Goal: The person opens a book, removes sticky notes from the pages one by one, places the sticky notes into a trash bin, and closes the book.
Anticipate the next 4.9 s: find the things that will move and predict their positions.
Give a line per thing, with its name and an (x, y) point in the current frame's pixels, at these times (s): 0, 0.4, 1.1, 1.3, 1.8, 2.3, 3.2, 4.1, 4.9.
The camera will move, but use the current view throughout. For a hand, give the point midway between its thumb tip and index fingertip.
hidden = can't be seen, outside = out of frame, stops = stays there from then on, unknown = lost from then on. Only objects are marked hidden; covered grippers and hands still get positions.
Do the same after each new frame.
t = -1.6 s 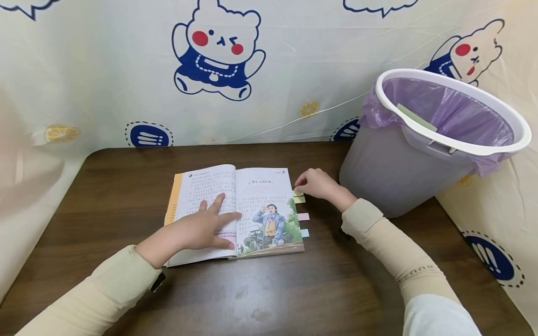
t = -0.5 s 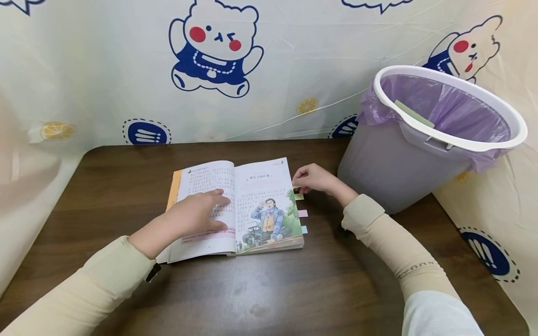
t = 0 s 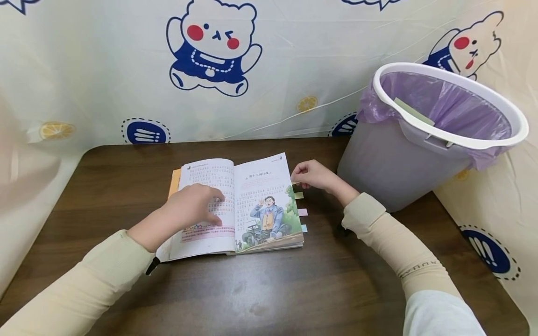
yellow sticky note strip: (295, 183) (293, 180) (278, 169) (270, 166) (273, 170) (275, 175) (283, 189) (282, 189) (277, 190)
left hand: (215, 214) (216, 212) (227, 197) (236, 193) (252, 189) (240, 186) (206, 171) (196, 199) (199, 202)
right hand: (284, 180) (281, 177) (267, 166) (260, 163) (250, 162) (264, 171) (281, 186) (274, 192) (271, 199)

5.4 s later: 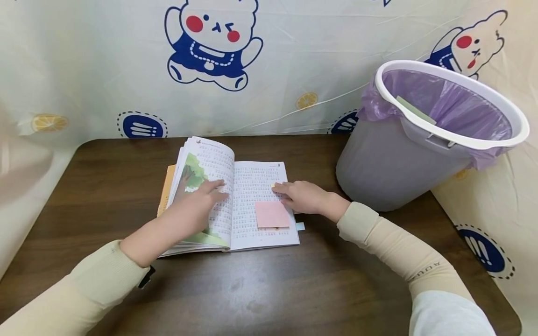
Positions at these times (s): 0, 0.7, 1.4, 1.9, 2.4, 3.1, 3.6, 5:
yellow sticky note strip: (276, 187) (276, 187) (281, 188) (284, 187) (284, 186) (284, 184) (285, 183) (294, 170)
left hand: (207, 204) (231, 230) stops
right hand: (269, 196) (271, 195) (280, 183) (284, 185) (286, 186) (289, 185) (289, 183) (302, 167)

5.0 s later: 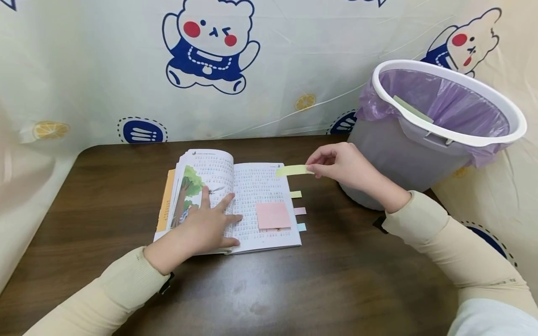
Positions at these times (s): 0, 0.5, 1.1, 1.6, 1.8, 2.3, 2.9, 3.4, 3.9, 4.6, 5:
yellow sticky note strip: (293, 171) (304, 156) (330, 134) (372, 108) (395, 100) (435, 92) (440, 102) (434, 113) hidden hidden hidden
right hand: (301, 168) (313, 155) (344, 132) (389, 110) (412, 102) (452, 93) (456, 101) (444, 107) (446, 103) (431, 100) (397, 115)

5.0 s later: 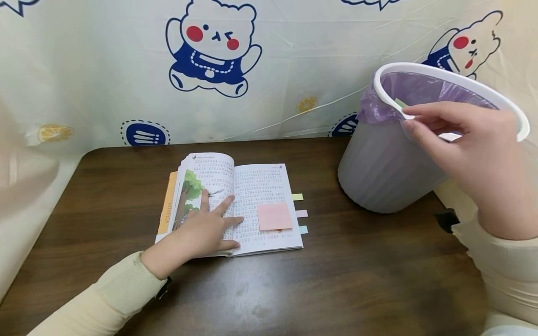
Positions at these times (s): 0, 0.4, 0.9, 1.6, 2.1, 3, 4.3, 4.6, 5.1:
pink square sticky note: (275, 217) (275, 217) (275, 217) (275, 217) (272, 215) (276, 210) (288, 198) (288, 194) (290, 183)
right hand: (399, 119) (345, 146) (297, 177) (264, 228) (269, 226) (280, 217) (292, 204) (292, 201) (297, 189)

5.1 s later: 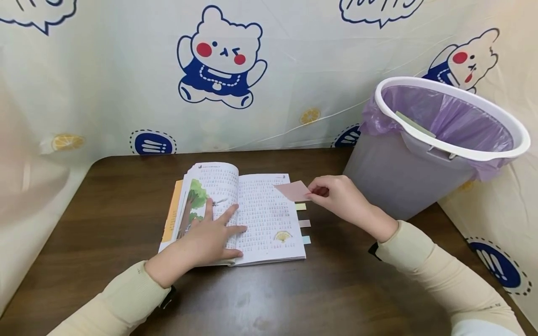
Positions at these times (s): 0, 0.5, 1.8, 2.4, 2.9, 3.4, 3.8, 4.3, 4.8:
pink square sticky note: (293, 191) (304, 177) (398, 115) (454, 92) (465, 96) hidden hidden hidden hidden
right hand: (300, 197) (312, 184) (409, 130) (461, 106) (471, 108) (455, 119) (455, 114) (454, 101) (373, 140)

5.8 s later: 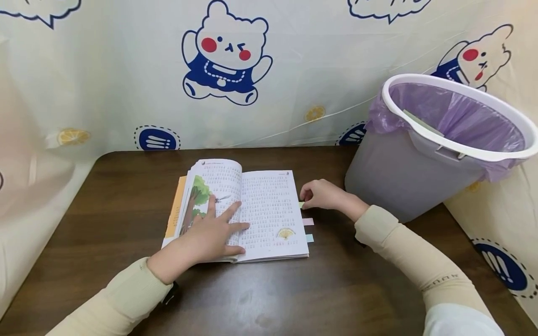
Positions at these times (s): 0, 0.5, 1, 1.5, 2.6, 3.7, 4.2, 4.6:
yellow sticky note strip: (302, 204) (302, 204) (303, 201) (302, 200) (293, 182) (264, 164) (247, 161) (251, 162)
left hand: (239, 239) (239, 239) (238, 237) (232, 227) (224, 223) (226, 195) (235, 195) (231, 196)
right hand: (295, 205) (294, 206) (294, 204) (296, 201) (284, 182) (249, 166) (232, 165) (236, 165)

